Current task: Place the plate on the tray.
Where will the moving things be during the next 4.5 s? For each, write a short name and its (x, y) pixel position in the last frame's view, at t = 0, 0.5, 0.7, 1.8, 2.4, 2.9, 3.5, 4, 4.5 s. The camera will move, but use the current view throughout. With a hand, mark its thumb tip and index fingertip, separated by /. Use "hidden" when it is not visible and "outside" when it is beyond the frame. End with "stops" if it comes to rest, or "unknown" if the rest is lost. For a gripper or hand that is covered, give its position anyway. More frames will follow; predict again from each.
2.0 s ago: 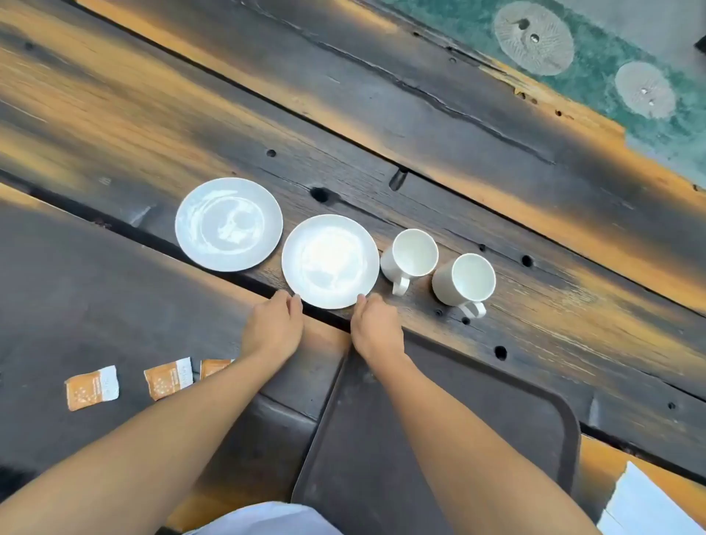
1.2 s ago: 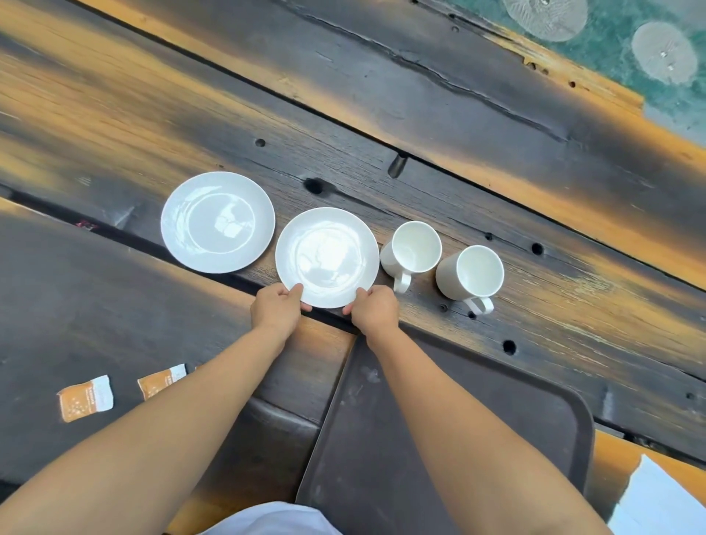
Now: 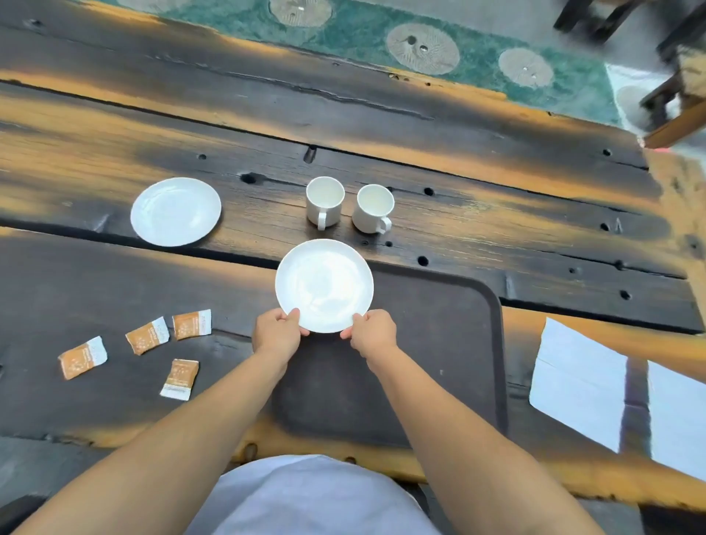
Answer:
white plate: (324, 285) (427, 321) (454, 329) (456, 323) (457, 320) stops
left hand: (292, 309)/(304, 328) (394, 346)/(404, 363) (424, 355)/(433, 371) (429, 347)/(436, 361) (429, 343)/(439, 355) (430, 344)/(436, 356) (434, 365)/(442, 373) (357, 390)/(362, 409) (249, 357)/(250, 370)
right hand: (362, 320)/(348, 331) (463, 357)/(453, 368) (490, 364)/(484, 376) (489, 351)/(488, 361) (486, 350)/(485, 357) (491, 348)/(489, 363) (492, 368)/(487, 381) (420, 380)/(420, 395) (313, 343)/(320, 352)

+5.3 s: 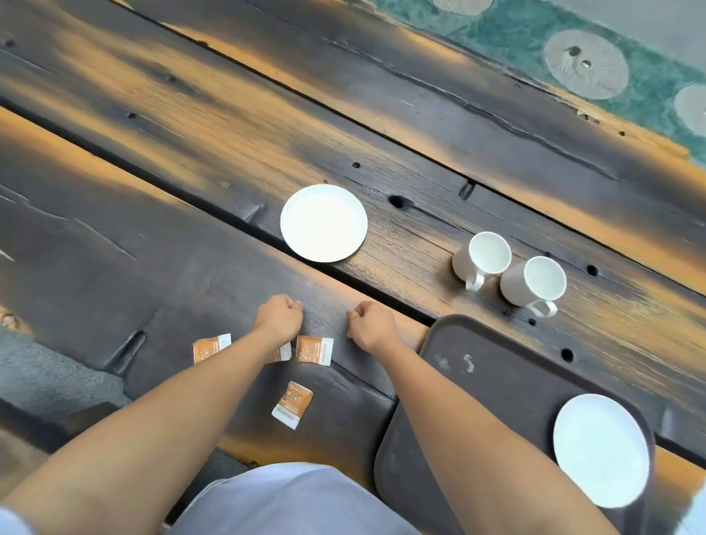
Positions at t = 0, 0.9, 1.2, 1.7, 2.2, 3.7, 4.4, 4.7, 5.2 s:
white plate: (323, 223) (323, 227) (322, 227) (324, 235) (342, 257) (508, 406) (507, 399) (508, 400) (502, 399)
left hand: (296, 300)/(295, 316) (297, 237)/(304, 267) (295, 237)/(304, 270) (297, 250)/(301, 264) (312, 275)/(313, 291) (488, 444)/(497, 481) (487, 427)/(499, 459) (485, 424)/(497, 455) (476, 420)/(489, 453)
right hand: (351, 309)/(350, 321) (345, 252)/(337, 270) (347, 250)/(337, 263) (351, 259)/(344, 269) (371, 290)/(361, 302) (553, 462)/(541, 486) (542, 444)/(536, 470) (543, 443)/(535, 469) (535, 440)/(533, 463)

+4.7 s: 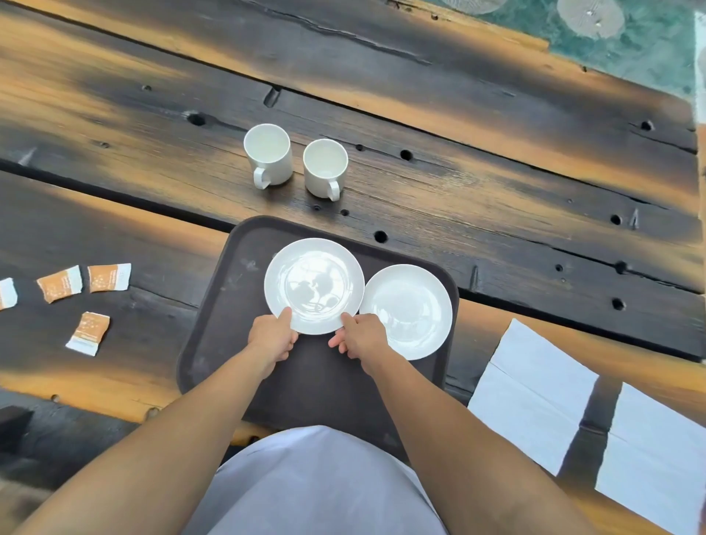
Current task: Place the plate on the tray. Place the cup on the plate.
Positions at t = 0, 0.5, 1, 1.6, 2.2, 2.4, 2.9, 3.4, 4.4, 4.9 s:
left hand: (285, 310)/(290, 333) (283, 311)/(289, 334) (285, 306)/(289, 331) (285, 308)/(287, 336) (262, 362)/(257, 383) (262, 374)/(254, 393) (307, 387)/(301, 398) (278, 338)/(271, 349) (314, 197)/(310, 203) (327, 199)/(309, 176)
right hand: (348, 317)/(336, 340) (344, 317)/(336, 336) (345, 315)/(337, 332) (347, 322)/(342, 336) (332, 356)/(327, 369) (329, 369)/(324, 382) (380, 410)/(368, 417) (344, 376)/(331, 379) (346, 215)/(341, 217) (333, 194)/(349, 169)

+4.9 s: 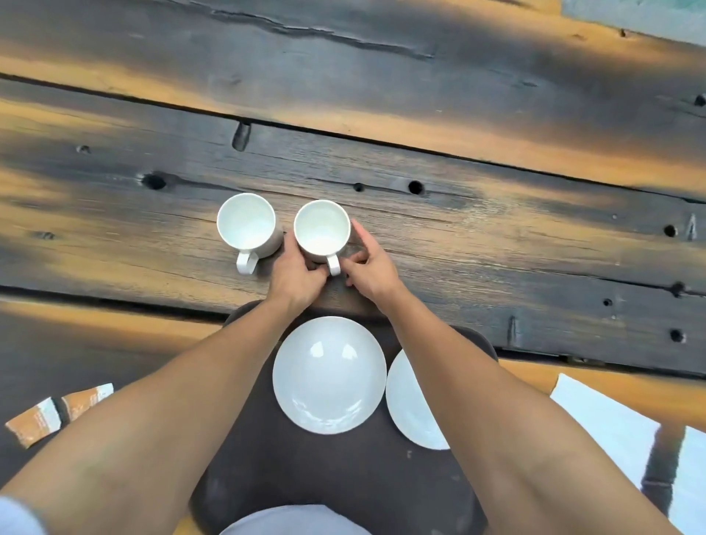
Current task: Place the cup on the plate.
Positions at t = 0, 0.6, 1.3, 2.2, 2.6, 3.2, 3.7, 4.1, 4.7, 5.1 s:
white mug: (322, 233) (337, 256) (375, 393) (426, 422) (444, 405) (464, 400) (468, 407) stops
left hand: (330, 266)/(303, 237) (331, 290)/(323, 245) (344, 416)/(352, 360) (397, 440)/(400, 402) (414, 427)/(419, 392) (438, 419)/(437, 377) (447, 428)/(441, 378) (449, 432)/(436, 406) (436, 491)/(433, 452) (375, 510)/(375, 496)
right hand: (336, 261)/(351, 221) (335, 294)/(350, 246) (362, 430)/(382, 381) (425, 453)/(430, 410) (443, 434)/(448, 390) (462, 429)/(468, 389) (468, 437)/(476, 390) (472, 441)/(477, 403) (459, 501)/(448, 490) (414, 513)/(406, 506)

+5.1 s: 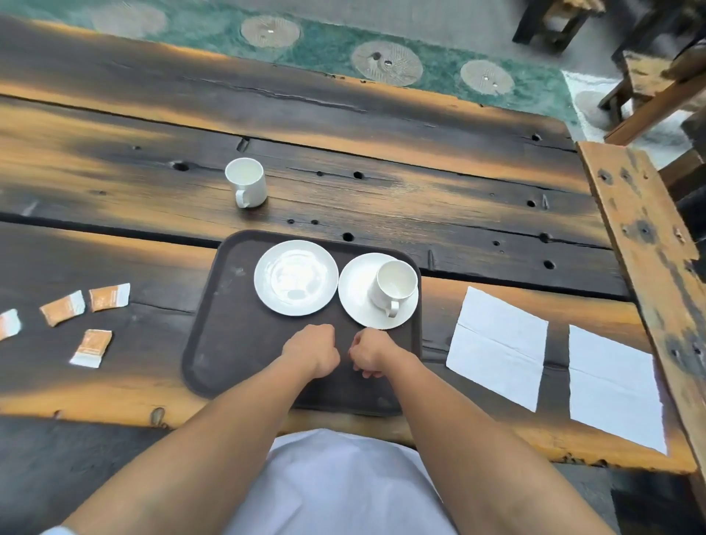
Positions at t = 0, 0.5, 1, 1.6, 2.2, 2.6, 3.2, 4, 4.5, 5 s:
white mug: (246, 181) (246, 181) (246, 181) (246, 181) (248, 179) (246, 184) (270, 209) (299, 264) stops
left hand: (326, 348)/(328, 346) (257, 327)/(258, 329) (241, 253)/(241, 259) (231, 207)/(227, 206) (249, 200)/(239, 179) (249, 205)/(235, 190) (272, 237)/(256, 219) (286, 290)/(282, 277) (289, 292)/(283, 279) (291, 288)/(287, 275)
right hand: (357, 353)/(353, 359) (314, 330)/(312, 340) (289, 254)/(289, 263) (268, 216)/(273, 214) (250, 205)/(259, 185) (242, 201)/(255, 191) (258, 230)/(276, 226) (302, 290)/(309, 279) (302, 286)/(310, 277) (303, 279)/(312, 273)

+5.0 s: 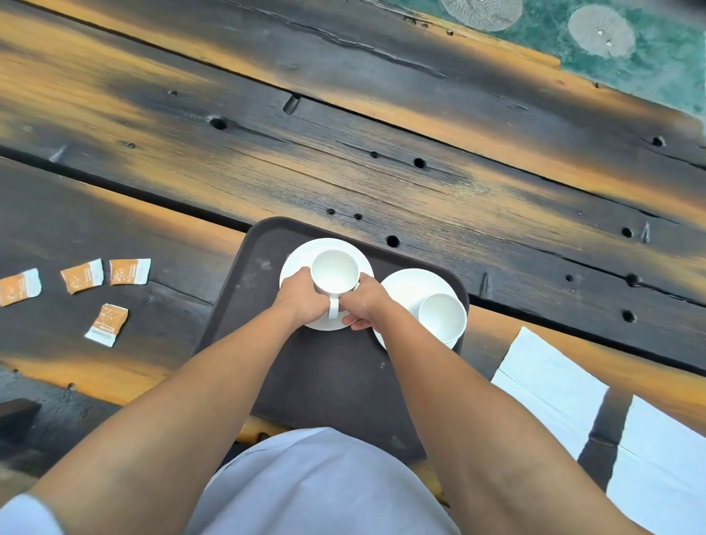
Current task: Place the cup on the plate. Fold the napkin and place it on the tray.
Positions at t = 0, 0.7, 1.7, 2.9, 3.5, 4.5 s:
white paper napkin: (552, 388) (552, 388) (552, 388) (552, 388) (552, 388) (534, 394)
left hand: (319, 302)/(316, 283) (315, 322)/(315, 315) (270, 382)/(271, 379) (463, 441)/(453, 433) (510, 399)/(503, 392) (521, 328)/(523, 320)
right hand: (334, 296)/(345, 286) (353, 312)/(356, 291) (319, 392)/(326, 391) (505, 472)/(499, 460) (588, 443)/(581, 439) (608, 388)/(599, 378)

